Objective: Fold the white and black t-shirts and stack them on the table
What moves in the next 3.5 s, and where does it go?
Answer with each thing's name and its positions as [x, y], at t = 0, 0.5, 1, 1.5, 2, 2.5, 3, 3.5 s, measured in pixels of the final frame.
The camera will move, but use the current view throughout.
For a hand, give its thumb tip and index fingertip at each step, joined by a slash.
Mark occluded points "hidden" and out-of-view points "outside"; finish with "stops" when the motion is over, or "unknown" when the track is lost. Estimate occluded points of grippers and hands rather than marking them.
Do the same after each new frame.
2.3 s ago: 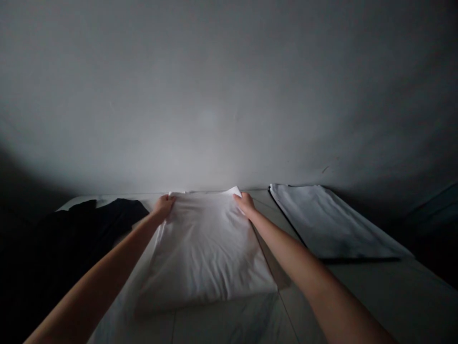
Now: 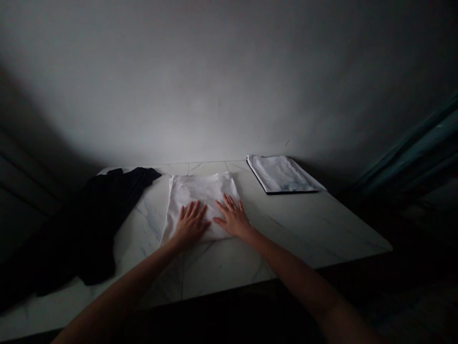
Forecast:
white t-shirt: [204, 205] [206, 210] [204, 215] [203, 215] [203, 214] [203, 214] [203, 215] [205, 205]
left hand: [208, 221]/[206, 206] [198, 191]/[196, 181] [175, 178]/[171, 175] [177, 173]/[175, 174] [177, 176]/[178, 177] [178, 176]/[178, 179] [176, 175]/[178, 173] [198, 201]/[195, 191]
right hand: [214, 218]/[216, 201] [214, 186]/[217, 176] [222, 177]/[224, 170] [225, 175]/[226, 173] [223, 176]/[229, 174] [225, 175]/[232, 174] [226, 174]/[229, 171] [218, 190]/[219, 181]

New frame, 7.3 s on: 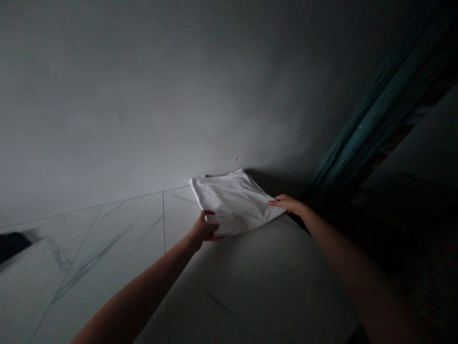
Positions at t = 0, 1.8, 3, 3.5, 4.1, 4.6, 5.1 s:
white t-shirt: [233, 202] [208, 222] stops
left hand: [221, 222]/[213, 214] outside outside outside/[30, 287] outside unknown
right hand: [265, 203]/[269, 206] [144, 239]/[152, 226] outside [147, 301]/[149, 299] [149, 280]/[141, 277] [148, 117]/[157, 133] [159, 258]/[187, 244]

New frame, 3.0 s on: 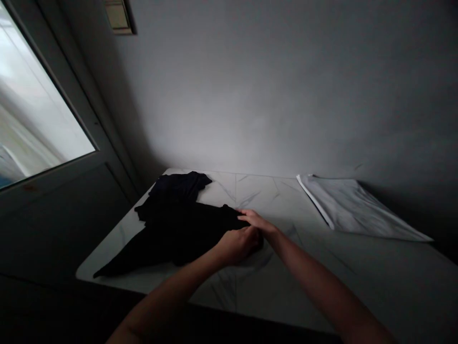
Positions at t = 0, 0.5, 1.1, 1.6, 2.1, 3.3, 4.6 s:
black t-shirt: [182, 234] [218, 240] [225, 237] [245, 185] [268, 203] [253, 207] [256, 207]
left hand: [252, 238]/[255, 239] [217, 207]/[219, 198] [224, 187]/[221, 183] [220, 98]/[210, 99] [215, 176]/[212, 172] [273, 224]/[268, 223] [266, 222]/[263, 216]
right hand: [240, 220]/[235, 215] [291, 232]/[290, 232] [296, 221]/[289, 218] [395, 127]/[385, 135] [367, 203]/[371, 205] [271, 213]/[275, 215] [274, 220]/[270, 219]

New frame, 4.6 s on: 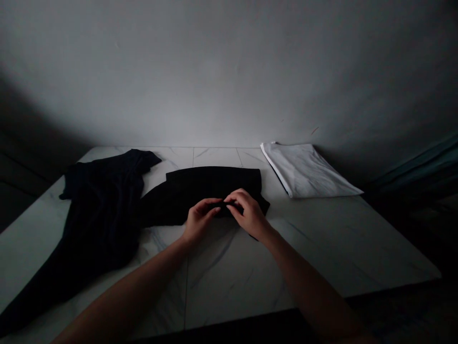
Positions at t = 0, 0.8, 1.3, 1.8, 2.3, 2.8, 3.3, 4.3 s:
left hand: [220, 208]/[218, 201] [169, 212]/[165, 212] [214, 226]/[212, 225] [197, 215]/[198, 214] [205, 226]/[209, 221] [214, 233]/[212, 228] [207, 229]/[204, 222] unknown
right hand: [229, 204]/[224, 204] [237, 195]/[231, 195] [213, 230]/[210, 215] [216, 216]/[221, 218] [218, 210]/[222, 211] [216, 220]/[218, 221] [224, 208]/[225, 208] unknown

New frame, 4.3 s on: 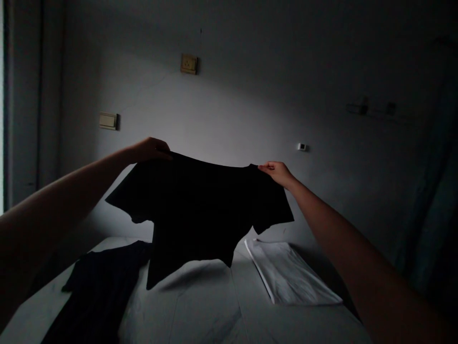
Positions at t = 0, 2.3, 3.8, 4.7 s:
black t-shirt: [200, 210] [194, 336] [193, 334] [195, 314]
left hand: [174, 158]/[169, 155] [176, 251]/[175, 253] [169, 264]/[167, 263] outside

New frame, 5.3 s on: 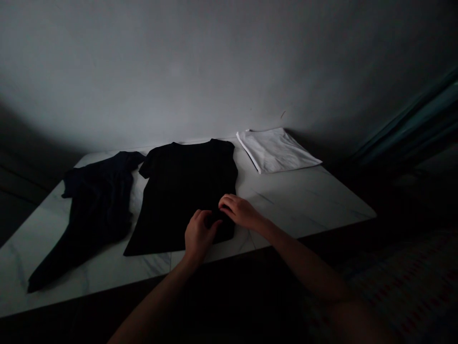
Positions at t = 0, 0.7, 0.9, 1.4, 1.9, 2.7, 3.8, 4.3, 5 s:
black t-shirt: [188, 193] [197, 192] [197, 194] [194, 194] [194, 198] [194, 202] [189, 187] stops
left hand: [218, 219]/[213, 217] [184, 227]/[186, 222] [136, 254]/[142, 243] [127, 250]/[135, 243] [118, 264]/[126, 260] [161, 196]/[152, 186] [235, 150]/[242, 147] [240, 149]/[243, 147] [242, 144]/[244, 142]
right hand: [222, 208]/[220, 211] [247, 216]/[236, 217] [264, 221]/[254, 222] [264, 225]/[254, 226] [270, 232]/[265, 236] [230, 181]/[233, 171] [243, 160]/[245, 158] [244, 158]/[246, 156] [251, 160]/[246, 160]

